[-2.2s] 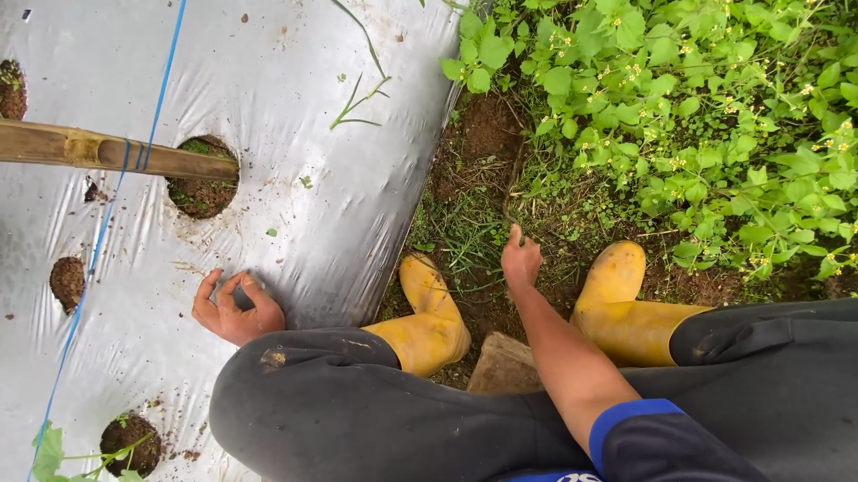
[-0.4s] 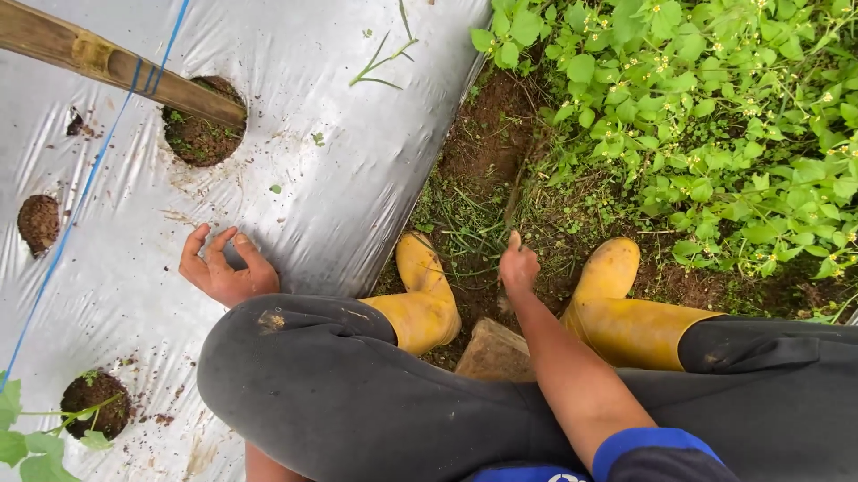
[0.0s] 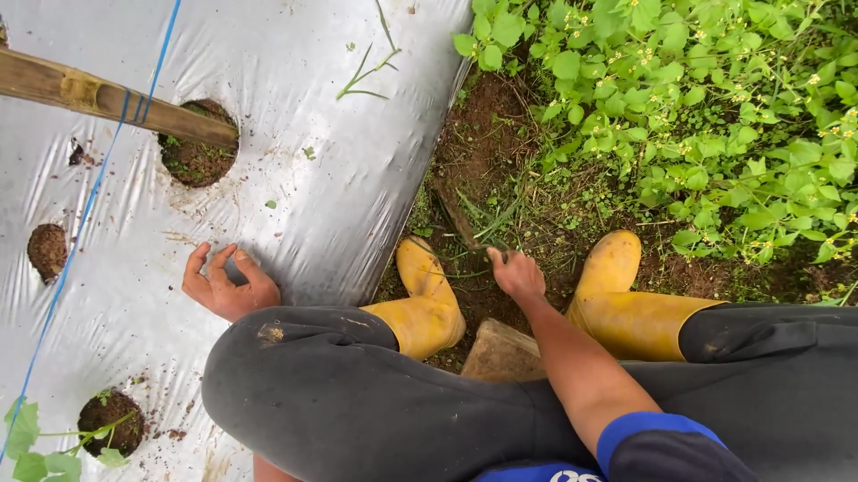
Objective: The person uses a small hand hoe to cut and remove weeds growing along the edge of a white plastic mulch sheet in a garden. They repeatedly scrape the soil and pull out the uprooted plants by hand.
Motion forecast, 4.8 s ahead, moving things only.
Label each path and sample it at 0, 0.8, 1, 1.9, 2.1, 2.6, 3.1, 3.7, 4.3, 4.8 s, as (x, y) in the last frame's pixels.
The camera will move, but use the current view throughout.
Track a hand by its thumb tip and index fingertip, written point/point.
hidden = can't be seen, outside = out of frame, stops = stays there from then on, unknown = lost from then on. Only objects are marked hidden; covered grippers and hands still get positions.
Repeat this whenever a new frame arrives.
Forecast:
small hand hoe with flat metal blade and wooden handle: (466, 233) (449, 231) (450, 227) (523, 196) (491, 202) (509, 181) (519, 163) (503, 173) (481, 160) (487, 146)
left hand: (238, 255)/(238, 252) (238, 254)/(240, 251) (240, 253)/(241, 252) (234, 259)/(237, 254) (232, 259)/(236, 254) (235, 255)/(237, 251) (245, 248)/(247, 248) (243, 250)/(243, 245) (248, 245)/(247, 242) (351, 132)/(342, 115)
right hand: (487, 252)/(501, 269) (467, 254)/(453, 284) (471, 238)/(461, 270) (543, 218)/(548, 246) (512, 234)/(521, 253) (526, 214)/(531, 232) (516, 203)/(521, 214) (499, 191)/(494, 204) (483, 196)/(487, 208) (488, 186)/(484, 194)

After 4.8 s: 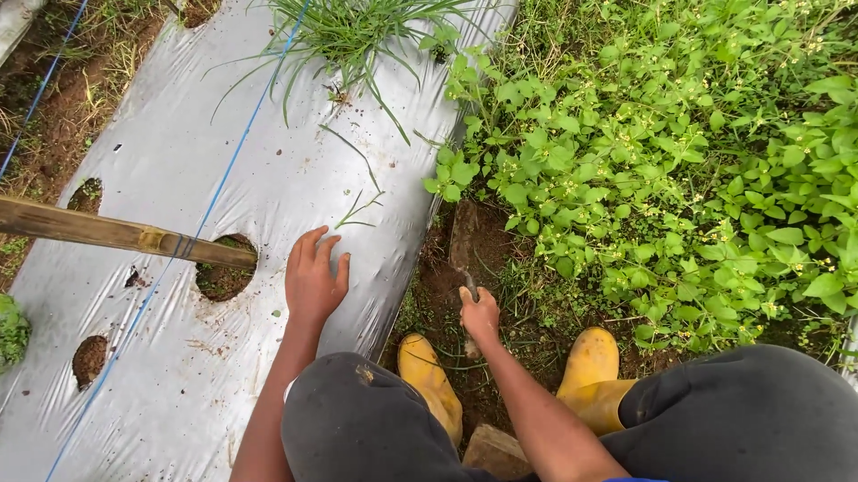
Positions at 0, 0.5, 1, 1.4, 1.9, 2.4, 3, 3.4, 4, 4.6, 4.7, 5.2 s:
small hand hoe with flat metal blade and wooden handle: (464, 257) (451, 241) (446, 202) (471, 228) (462, 215) (464, 217) (485, 228) (471, 219) (517, 251) (470, 205) (490, 207) (484, 218)
left hand: (343, 253)/(337, 242) (343, 219)/(334, 206) (348, 202)/(340, 194) (347, 199)/(339, 193) stops
right hand: (467, 290)/(466, 298) (459, 275)/(458, 282) (455, 231)/(450, 243) (478, 233)/(468, 242) (467, 226)/(455, 248) (469, 230)/(458, 251) (490, 249)/(491, 268) (469, 246)/(466, 261) (514, 269)/(507, 285) (476, 224)/(470, 239) (493, 227)/(485, 241) (491, 236)/(479, 248)

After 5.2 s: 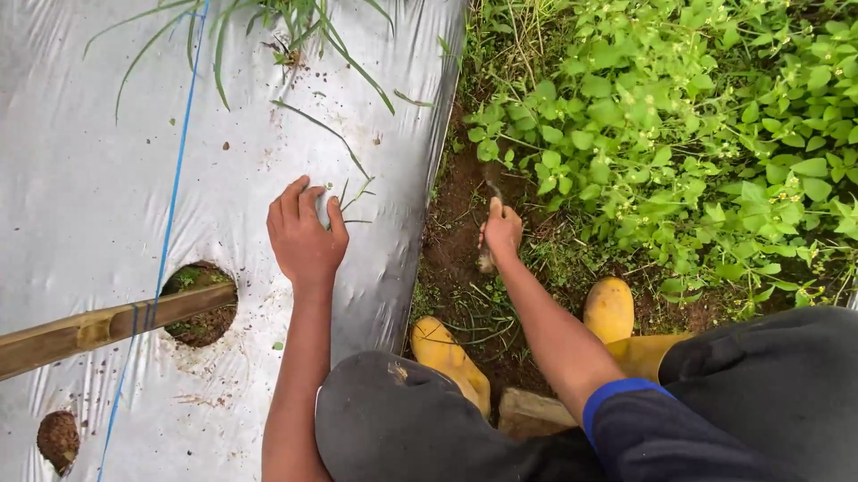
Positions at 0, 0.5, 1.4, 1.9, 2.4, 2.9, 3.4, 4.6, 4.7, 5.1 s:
small hand hoe with flat metal blade and wooden handle: (488, 181) (467, 156) (488, 167) (474, 206) (475, 215) (502, 235) (541, 244) outside outside (768, 298)
left hand: (330, 197)/(319, 193) (331, 195)/(321, 191) (329, 196)/(321, 191) (328, 195)/(319, 191) (331, 197)/(320, 193) (332, 199)/(321, 194) (332, 200)/(322, 195) (326, 205)/(320, 189) (326, 209)/(320, 192) (330, 216)/(312, 191)
right hand: (498, 201)/(486, 216) (479, 172)/(472, 193) (491, 178)/(487, 197) (481, 232)/(479, 253) (481, 248)/(493, 254) (503, 269)/(517, 274) (546, 268)/(554, 272) outside outside (724, 323)/(713, 323)

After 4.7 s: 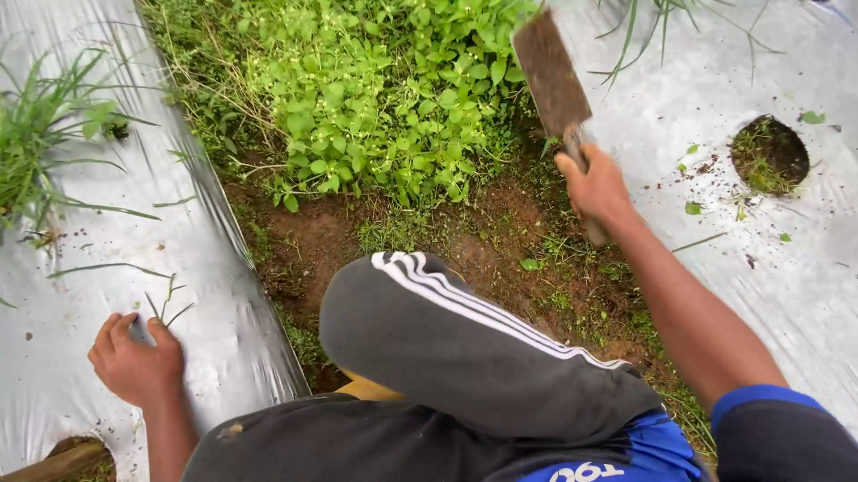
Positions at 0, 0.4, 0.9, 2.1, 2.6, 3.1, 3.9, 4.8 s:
small hand hoe with flat metal blade and wooden handle: (559, 100) (518, 155) (508, 159) (478, 188) (488, 152) (463, 157) (491, 124) (493, 141)
left hand: (148, 326)/(133, 317) (153, 329)/(118, 319) (156, 326)/(124, 314) (171, 334)/(133, 323) (171, 335)/(132, 323) (168, 334)/(137, 327) (163, 336)/(137, 324) (161, 339)/(137, 328)
right hand: (559, 161)/(559, 168) (512, 191)/(509, 197) (502, 193)/(501, 198) (478, 221)/(479, 228) (475, 190)/(473, 194) (479, 185)/(490, 177) (494, 151)/(498, 159) (492, 180)/(495, 189)

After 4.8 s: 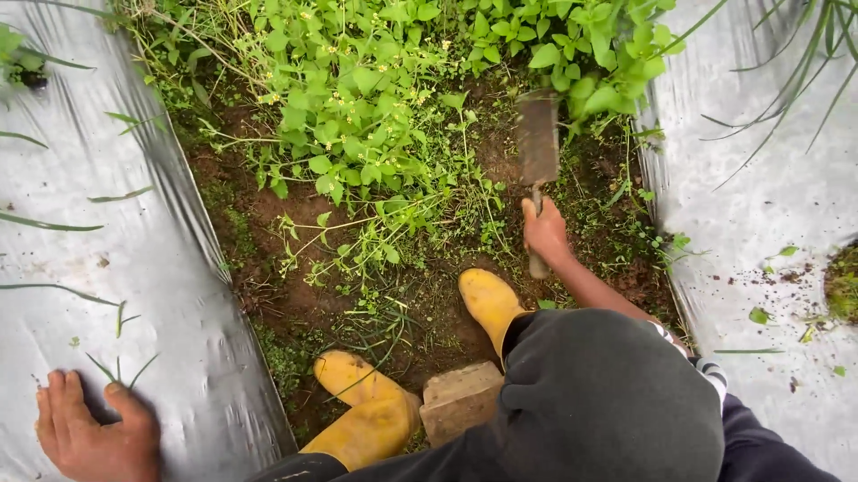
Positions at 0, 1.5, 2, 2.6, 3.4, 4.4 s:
small hand hoe with flat metal blade and wooden handle: (539, 158) (554, 130) (509, 145) (535, 87) (491, 136) (517, 160)
right hand: (527, 207)/(527, 218) (547, 196)/(548, 190) (528, 209)/(529, 201) (520, 156)/(521, 149) (506, 186)/(506, 185) (518, 203)/(523, 202)

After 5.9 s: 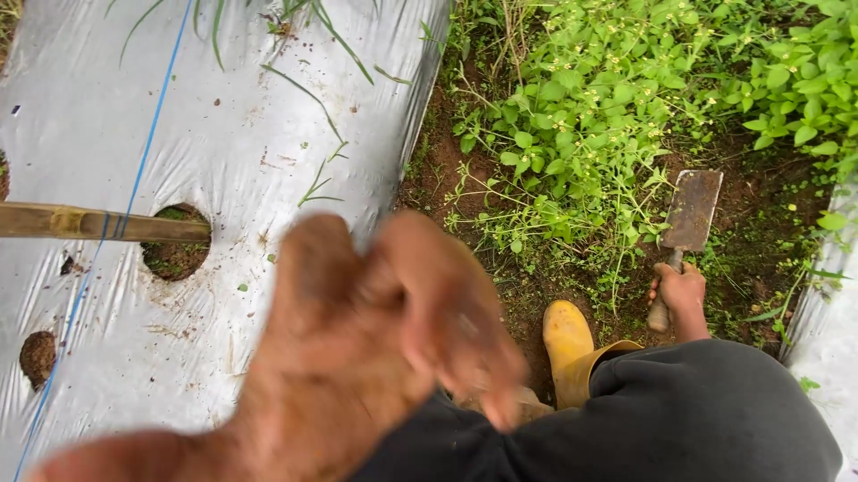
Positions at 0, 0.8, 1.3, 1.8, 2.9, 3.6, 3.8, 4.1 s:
small hand hoe with flat metal blade and wooden handle: (689, 228) (684, 191) (726, 166) (663, 177) (676, 241) (700, 278) (679, 293) outside
left hand: outside/(373, 471) (336, 155)/(321, 142) stops
right hand: (656, 268)/(660, 268) (656, 242)/(660, 236) (679, 210)/(686, 206) (650, 219)/(650, 216) (651, 303)/(652, 298) (653, 330)/(655, 322) (651, 344)/(656, 342) (765, 323)/(774, 325)

